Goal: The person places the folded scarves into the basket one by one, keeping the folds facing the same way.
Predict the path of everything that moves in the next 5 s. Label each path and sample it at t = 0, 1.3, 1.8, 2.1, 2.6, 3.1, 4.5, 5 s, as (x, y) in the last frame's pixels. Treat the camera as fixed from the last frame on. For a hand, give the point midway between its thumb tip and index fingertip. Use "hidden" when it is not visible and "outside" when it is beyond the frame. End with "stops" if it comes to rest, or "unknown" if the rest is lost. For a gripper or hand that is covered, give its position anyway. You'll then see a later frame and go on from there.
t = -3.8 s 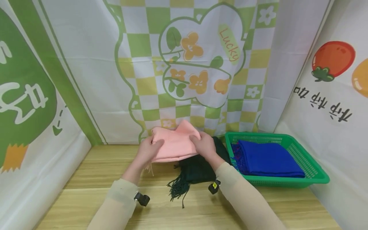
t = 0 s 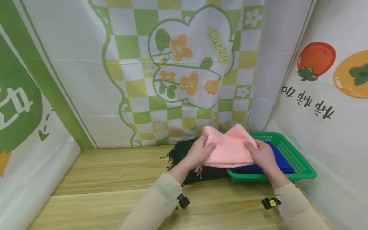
pink folded scarf: (229, 148) (248, 150) (253, 150) (256, 150) (258, 150) (261, 150) (260, 152) (257, 152)
left hand: (207, 138) (224, 147) (228, 149) (230, 151) (232, 150) (236, 151) (233, 153) (233, 150)
right hand: (240, 144) (259, 145) (264, 146) (266, 145) (269, 144) (272, 144) (273, 148) (273, 156)

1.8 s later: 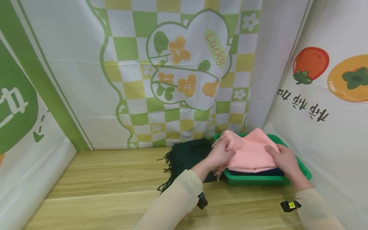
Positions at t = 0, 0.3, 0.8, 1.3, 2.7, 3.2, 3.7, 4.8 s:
pink folded scarf: (250, 152) (253, 152) (255, 152) stops
left hand: (226, 150) (227, 152) (229, 152) (233, 152) (230, 155) (230, 152) (226, 149) (197, 144)
right hand: (261, 147) (263, 147) (266, 145) (268, 146) (269, 149) (269, 157) (269, 156) (240, 141)

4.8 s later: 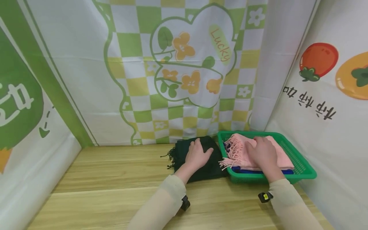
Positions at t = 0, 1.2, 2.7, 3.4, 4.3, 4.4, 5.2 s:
dark green folded scarf: (199, 159) (199, 159) (195, 159) (195, 158) (194, 159) (194, 159) (189, 163)
left hand: (200, 142) (181, 146) (175, 150) (176, 154) (176, 157) (176, 157) (168, 162)
right hand: (244, 139) (214, 136) (196, 149) (201, 152) (201, 153) (201, 153) (194, 159)

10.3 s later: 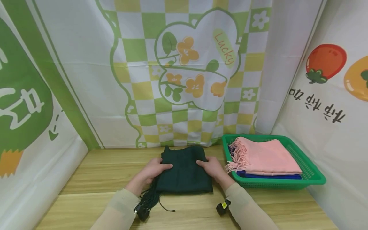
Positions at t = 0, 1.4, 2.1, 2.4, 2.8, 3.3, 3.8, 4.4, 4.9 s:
dark green folded scarf: (183, 169) (182, 166) (183, 163) (184, 162) (184, 160) (188, 157) (197, 150) (208, 148) (216, 147)
left hand: (163, 161) (162, 156) (162, 153) (164, 155) (164, 154) (167, 147) (177, 142) (185, 136) (191, 134)
right hand: (192, 160) (193, 155) (193, 152) (194, 151) (195, 149) (199, 146) (207, 138) (218, 136) (225, 135)

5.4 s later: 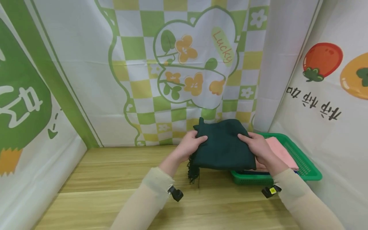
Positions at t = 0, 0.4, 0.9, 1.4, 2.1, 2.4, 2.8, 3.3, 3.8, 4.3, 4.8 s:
dark green folded scarf: (223, 145) (228, 146) (237, 146) (246, 145) (256, 146) (259, 147) (263, 148) (265, 148) (268, 150) (267, 150) (267, 153)
left hand: (198, 133) (203, 134) (210, 134) (219, 136) (230, 138) (232, 139) (235, 140) (238, 143) (240, 143) (240, 144) (241, 147)
right hand: (231, 133) (237, 134) (245, 133) (253, 133) (262, 134) (266, 134) (271, 134) (273, 134) (275, 135) (274, 137) (275, 140)

